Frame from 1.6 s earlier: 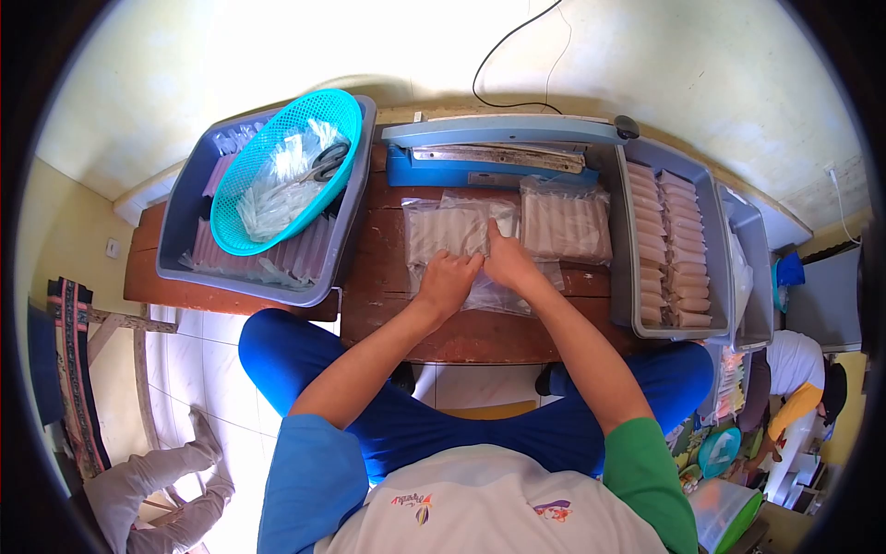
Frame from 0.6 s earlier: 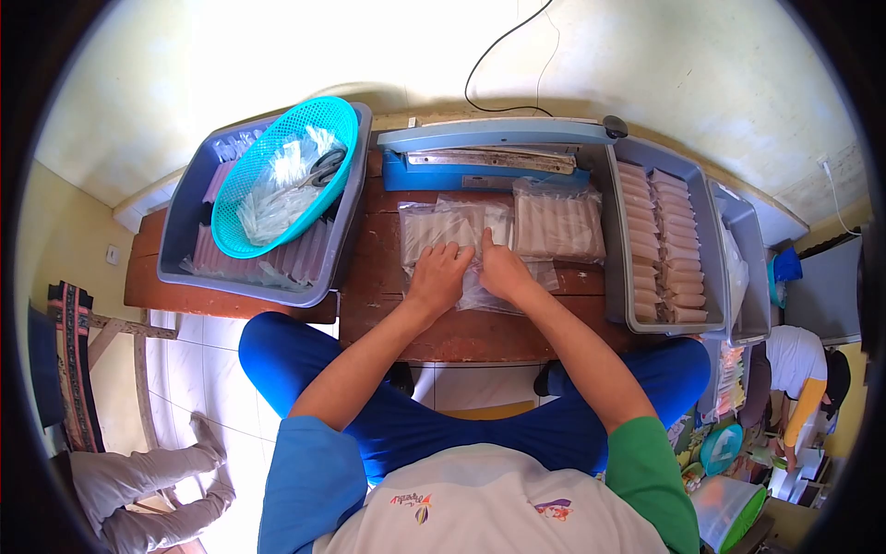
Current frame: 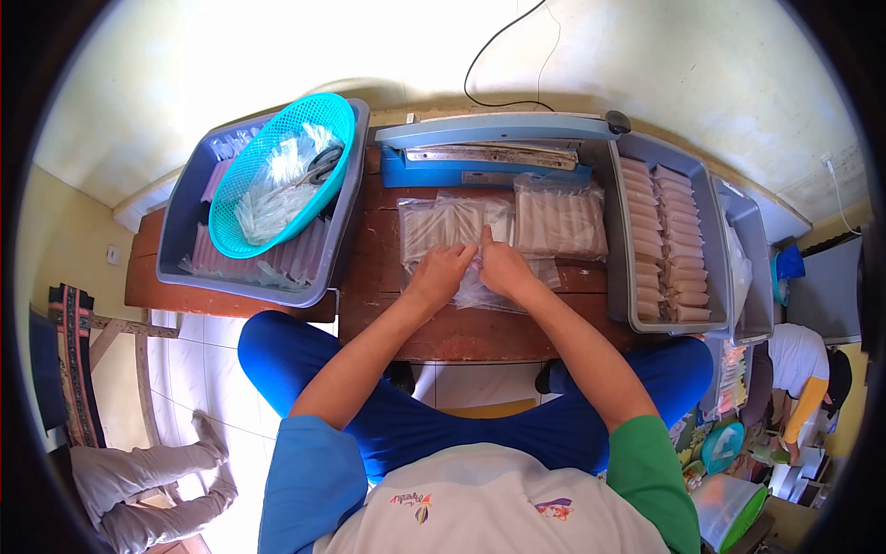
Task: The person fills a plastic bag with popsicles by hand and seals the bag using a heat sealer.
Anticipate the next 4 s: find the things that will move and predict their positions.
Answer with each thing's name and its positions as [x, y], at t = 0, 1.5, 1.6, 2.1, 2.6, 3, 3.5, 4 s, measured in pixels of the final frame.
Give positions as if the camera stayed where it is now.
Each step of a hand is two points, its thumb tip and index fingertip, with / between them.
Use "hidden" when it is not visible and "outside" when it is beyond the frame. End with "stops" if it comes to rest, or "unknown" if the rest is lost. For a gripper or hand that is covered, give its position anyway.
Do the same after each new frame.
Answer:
left hand: [458, 266]/[468, 255] [450, 265]/[467, 250] [451, 266]/[467, 254] [496, 288]/[501, 282] [619, 292]/[620, 285] [647, 289]/[650, 287] [629, 300]/[629, 295] [630, 302]/[629, 295]
right hand: [485, 265]/[490, 226] [482, 265]/[490, 226] [485, 267]/[490, 229] [514, 287]/[515, 265] [645, 288]/[645, 284] [658, 311]/[648, 307] stops

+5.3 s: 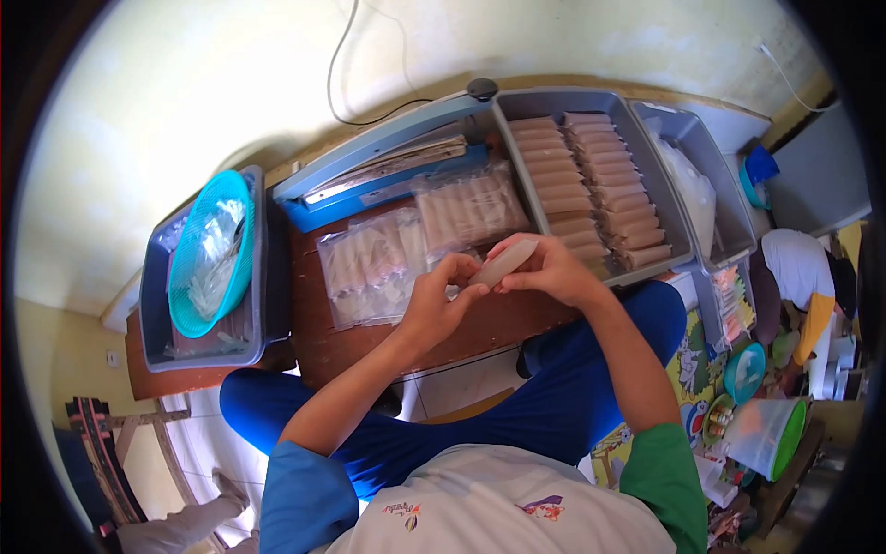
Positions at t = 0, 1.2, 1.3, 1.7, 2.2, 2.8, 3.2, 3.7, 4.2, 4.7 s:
pinkish-brown popsicle: [504, 263] [413, 323] [409, 316] [401, 283] [407, 268] hidden hidden hidden hidden hidden
left hand: [486, 289]/[477, 268] [390, 288]/[383, 288] [389, 287]/[383, 287] [392, 285]/[386, 285] [396, 288]/[391, 288] [398, 294]/[394, 292] [399, 295]/[395, 294] [400, 294]/[397, 292] [397, 291]/[396, 287] [397, 293]/[397, 283]
right hand: [503, 288]/[491, 259] [432, 342]/[421, 318] [426, 334]/[417, 311] [415, 311]/[407, 296] [415, 304]/[418, 293] [415, 297]/[416, 277] [415, 284]/[419, 277] [411, 272]/[409, 262] [412, 265]/[411, 257] [412, 263]/[410, 243]

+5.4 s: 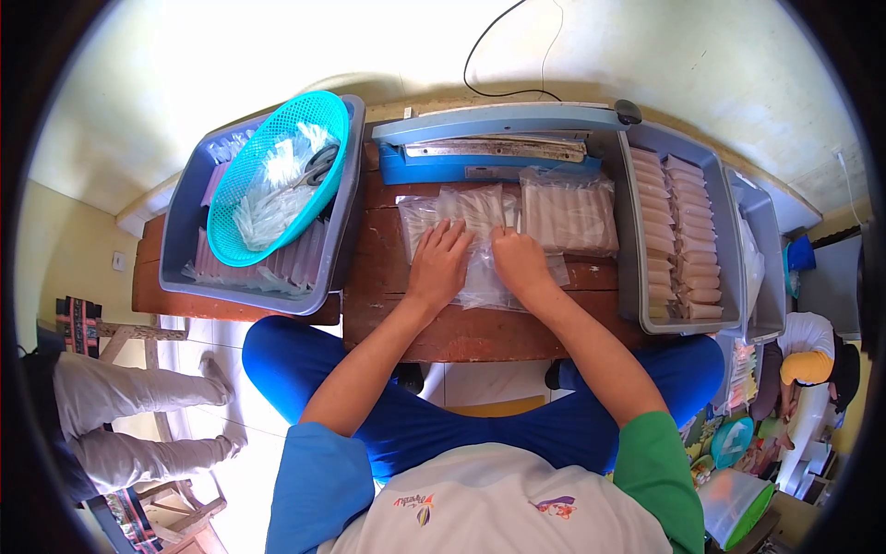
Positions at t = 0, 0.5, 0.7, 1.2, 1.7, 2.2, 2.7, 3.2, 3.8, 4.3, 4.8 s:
left hand: [463, 257]/[471, 232] [456, 258]/[469, 230] [452, 256]/[467, 227] [445, 261]/[447, 227] [448, 256]/[446, 224] [443, 265]/[439, 211] [428, 255]/[427, 210] [430, 258]/[436, 230] [429, 249]/[423, 247] [431, 253]/[425, 248] [424, 256]/[417, 251]
right hand: [503, 245]/[502, 238] [496, 240]/[493, 227] [494, 240]/[492, 225] [464, 257]/[458, 238] [461, 252]/[462, 243] [455, 261]/[447, 238] [445, 258]/[444, 254] [448, 288]/[449, 279] [449, 264]/[446, 257] [445, 261]/[450, 260] [436, 261]/[437, 251]

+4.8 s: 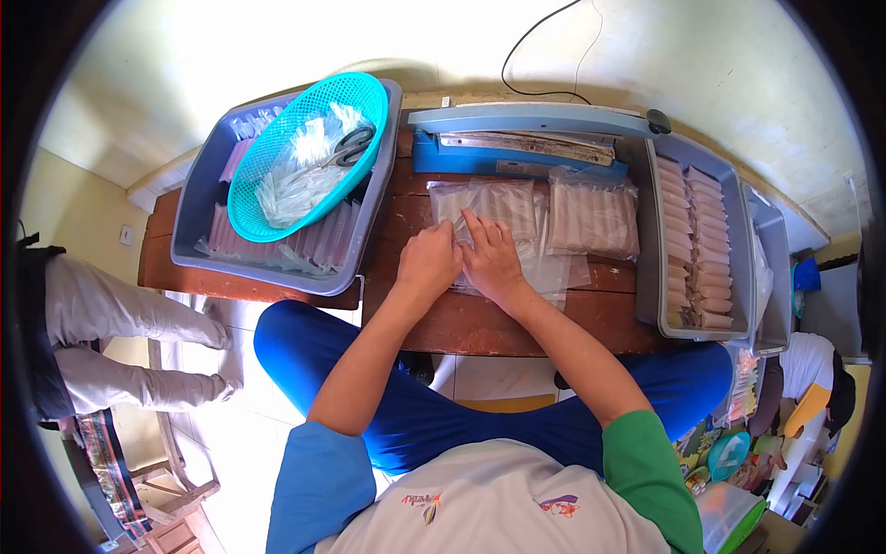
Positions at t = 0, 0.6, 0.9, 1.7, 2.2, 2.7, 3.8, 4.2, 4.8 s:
left hand: [453, 245]/[446, 240] [452, 249]/[447, 241] [452, 248]/[447, 240] [462, 265]/[454, 238] [475, 254]/[483, 214] [474, 251]/[484, 215] [463, 250]/[475, 218] [439, 271]/[445, 253] [432, 273]/[441, 263]
right hand: [464, 251]/[466, 241] [454, 252]/[457, 241] [452, 251]/[452, 236] [495, 262]/[490, 247] [520, 243]/[518, 221] [527, 235]/[523, 220] [534, 242]/[530, 234] [543, 264]/[541, 256] [545, 267]/[539, 253]

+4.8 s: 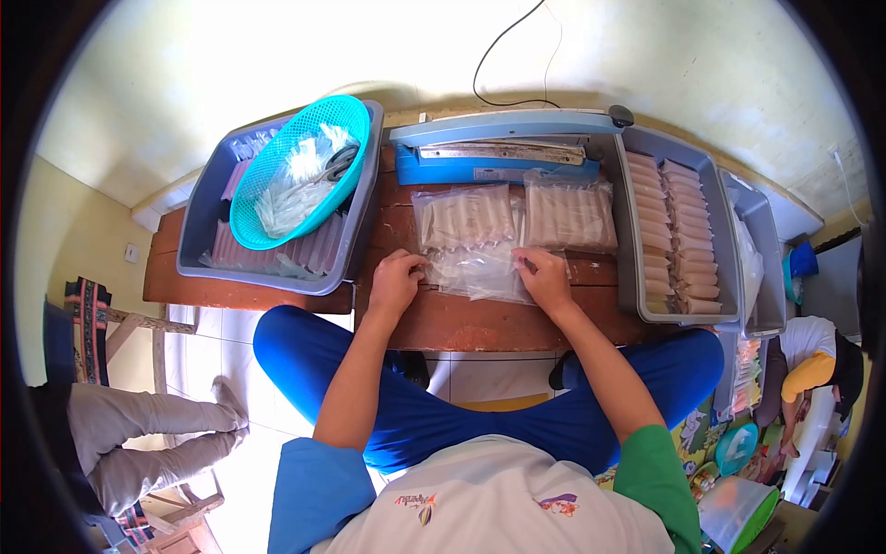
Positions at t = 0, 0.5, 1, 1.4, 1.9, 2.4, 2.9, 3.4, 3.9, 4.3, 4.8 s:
clear plastic bag of popsicles: [468, 233] [473, 221] [483, 277] [484, 260] [483, 259] [485, 257] [478, 217] [474, 220] stops
left hand: [418, 276]/[425, 266] [418, 228]/[420, 221] [416, 263]/[415, 254] [430, 226]/[423, 219] [439, 230]/[433, 235] [438, 226]/[441, 229] [418, 208]/[422, 202] [418, 208]/[418, 198] [413, 212]/[412, 206] [410, 211]/[405, 201] [417, 215]/[400, 181]
right hand: [523, 264]/[516, 251] [528, 223]/[527, 220] [554, 260]/[549, 261] [526, 216]/[525, 219] [516, 228]/[522, 222] [521, 228]/[523, 225] [525, 209]/[528, 207] [527, 207]/[526, 204] [524, 218]/[525, 206] [517, 221]/[516, 219] [517, 220]/[516, 216]

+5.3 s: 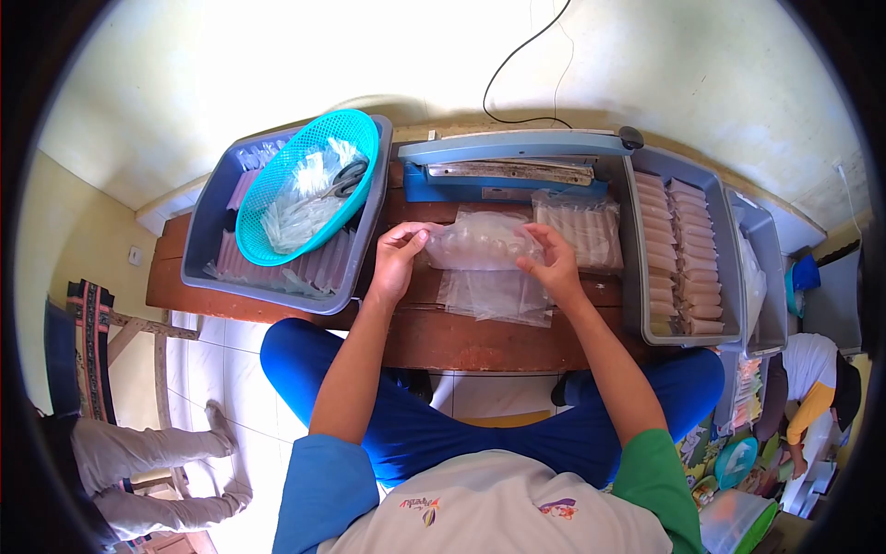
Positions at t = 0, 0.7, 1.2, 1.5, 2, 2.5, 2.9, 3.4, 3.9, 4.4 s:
clear plastic bag of popsicles: [480, 244] [476, 249] [479, 249] [480, 249] [478, 248] [480, 252] [501, 242] [540, 231] [536, 212] [531, 201]
left hand: [428, 233]/[435, 229] [420, 232]/[420, 226] [421, 232]/[423, 225] [427, 246]/[429, 231] [430, 246]/[426, 219] [423, 244]/[428, 237] [434, 208]/[444, 208] [494, 185]/[497, 187] [491, 168]/[489, 170] [483, 159]/[474, 162]
right hand: [517, 252]/[522, 229] [529, 245]/[523, 239] [531, 247]/[524, 239] [531, 248]/[525, 241] [532, 250]/[524, 243] [538, 244]/[530, 239] [563, 216]/[556, 222] [593, 210]/[589, 215] [584, 185]/[581, 191] [576, 171]/[577, 177]

